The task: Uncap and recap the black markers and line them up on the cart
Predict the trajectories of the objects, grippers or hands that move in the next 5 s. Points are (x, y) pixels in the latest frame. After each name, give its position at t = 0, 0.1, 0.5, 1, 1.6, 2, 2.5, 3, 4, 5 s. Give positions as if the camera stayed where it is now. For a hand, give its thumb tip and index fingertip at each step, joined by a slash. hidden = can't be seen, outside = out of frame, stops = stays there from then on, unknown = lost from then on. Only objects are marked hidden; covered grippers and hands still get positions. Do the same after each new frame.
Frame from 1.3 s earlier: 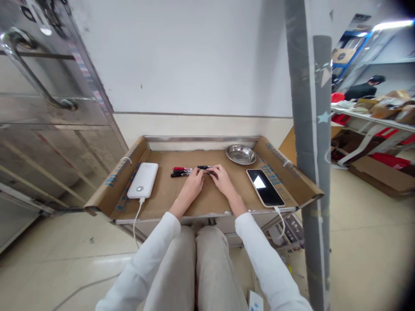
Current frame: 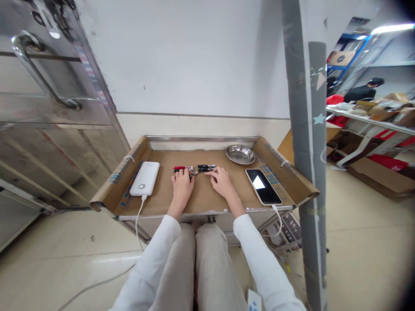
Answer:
black marker: (185, 175) (187, 174) (204, 171) (204, 170) (205, 171) (204, 169) (206, 173) stops
black marker: (182, 171) (182, 171) (182, 171) (182, 171) (182, 171) (182, 171) (182, 171) (182, 171) (183, 173) (203, 172)
left hand: (192, 176)/(190, 174) (192, 175)/(192, 175) (206, 174)/(205, 169) (201, 171)/(202, 163) (199, 170)/(202, 162) (194, 168)/(196, 162) (202, 176)/(204, 177) (205, 176)/(206, 177) (189, 172)/(188, 172) (201, 172)/(200, 167)

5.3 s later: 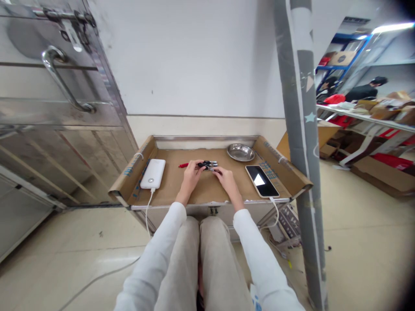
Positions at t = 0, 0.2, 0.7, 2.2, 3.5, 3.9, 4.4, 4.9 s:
red marker: (186, 165) (186, 165) (186, 165) (188, 163) (205, 166) (209, 170) stops
left hand: (203, 167)/(202, 163) (202, 167)/(201, 161) (209, 176)/(208, 174) (191, 169)/(190, 163) (203, 166)/(201, 164) (207, 171)/(205, 172) stops

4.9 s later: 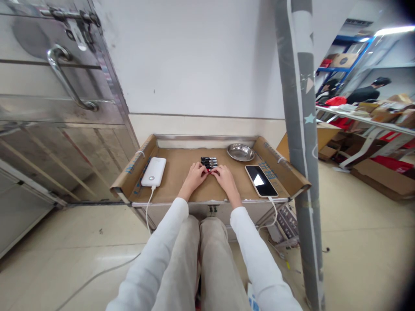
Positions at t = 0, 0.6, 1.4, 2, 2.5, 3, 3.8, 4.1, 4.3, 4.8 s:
red marker: (209, 171) (209, 171) (209, 171) (210, 170) (210, 169) (210, 169) (209, 169) (211, 170) (209, 172) (201, 165)
left hand: (207, 173)/(206, 173) (193, 168)/(194, 165) (193, 167)/(194, 165) (206, 174)/(206, 174) (207, 170)/(208, 169) (205, 168)/(208, 166) (208, 169)/(209, 166) (211, 174)/(210, 170) (211, 174)/(210, 173) (205, 168)/(205, 166)
right hand: (213, 172)/(212, 173) (223, 168)/(221, 168) (223, 170)/(222, 169) (217, 172)/(214, 171) (215, 169)/(212, 168) (214, 170)/(209, 169) (213, 170)/(208, 170) (218, 167)/(215, 165) (221, 166)/(219, 165) (213, 172)/(210, 159)

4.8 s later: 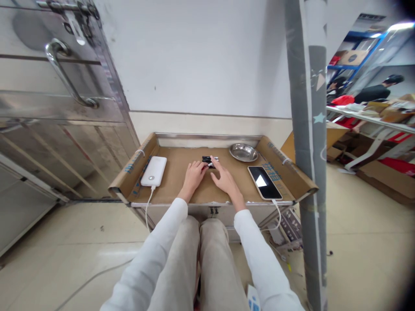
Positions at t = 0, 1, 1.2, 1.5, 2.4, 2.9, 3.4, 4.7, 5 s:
black marker: (211, 167) (211, 168) (212, 170) (212, 169) (212, 171) (197, 165) (189, 166) stops
red marker: (202, 165) (188, 164) stops
left hand: (206, 168)/(207, 166) (205, 170)/(206, 169) (206, 171)/(207, 171) (208, 172)/(209, 172) (211, 173)/(211, 171) (203, 166)/(202, 165) (192, 168)/(194, 166) (210, 168)/(214, 164) (213, 172)/(211, 171)
right hand: (214, 173)/(212, 159) (220, 171)/(218, 169) (217, 172)/(216, 171) (216, 171)/(214, 172) (221, 168)/(218, 169) (215, 172)/(210, 160) (219, 169)/(216, 166) (217, 167)/(215, 168) (223, 166)/(221, 167)

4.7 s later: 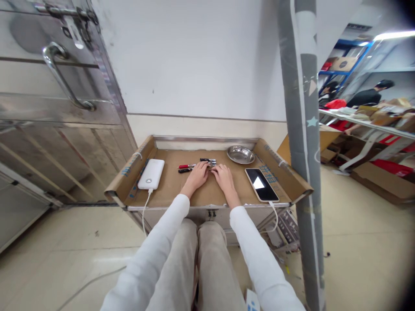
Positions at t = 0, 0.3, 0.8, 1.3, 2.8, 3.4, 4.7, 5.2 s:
black marker: (210, 168) (210, 172) (195, 168) (187, 171) stops
left hand: (208, 171)/(212, 166) (210, 174)/(209, 174) (201, 169)/(200, 169) (191, 170)/(193, 169) (203, 167)/(205, 165) (204, 167)/(205, 166) (210, 167)/(212, 166) (211, 169)/(213, 167)
right hand: (214, 169)/(213, 171) (220, 169)/(219, 169) (211, 174)/(209, 160) (217, 172)/(212, 166) (217, 170)/(216, 170) (217, 170)/(216, 169) (218, 166)/(214, 167) (220, 166)/(213, 164)

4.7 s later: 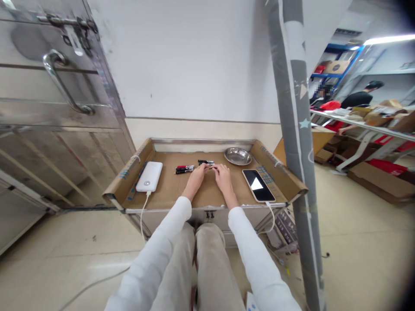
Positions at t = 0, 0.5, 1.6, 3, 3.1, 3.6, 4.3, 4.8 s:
black marker: (209, 167) (209, 166) (209, 167) (206, 170) (203, 169) (188, 173) (184, 175) (184, 175)
left hand: (207, 169)/(209, 168) (208, 170)/(211, 169) (207, 170)/(209, 165) (206, 171)/(205, 169) (204, 170)/(202, 168) (190, 174)/(190, 172) (201, 170)/(203, 169) (205, 170)/(206, 170)

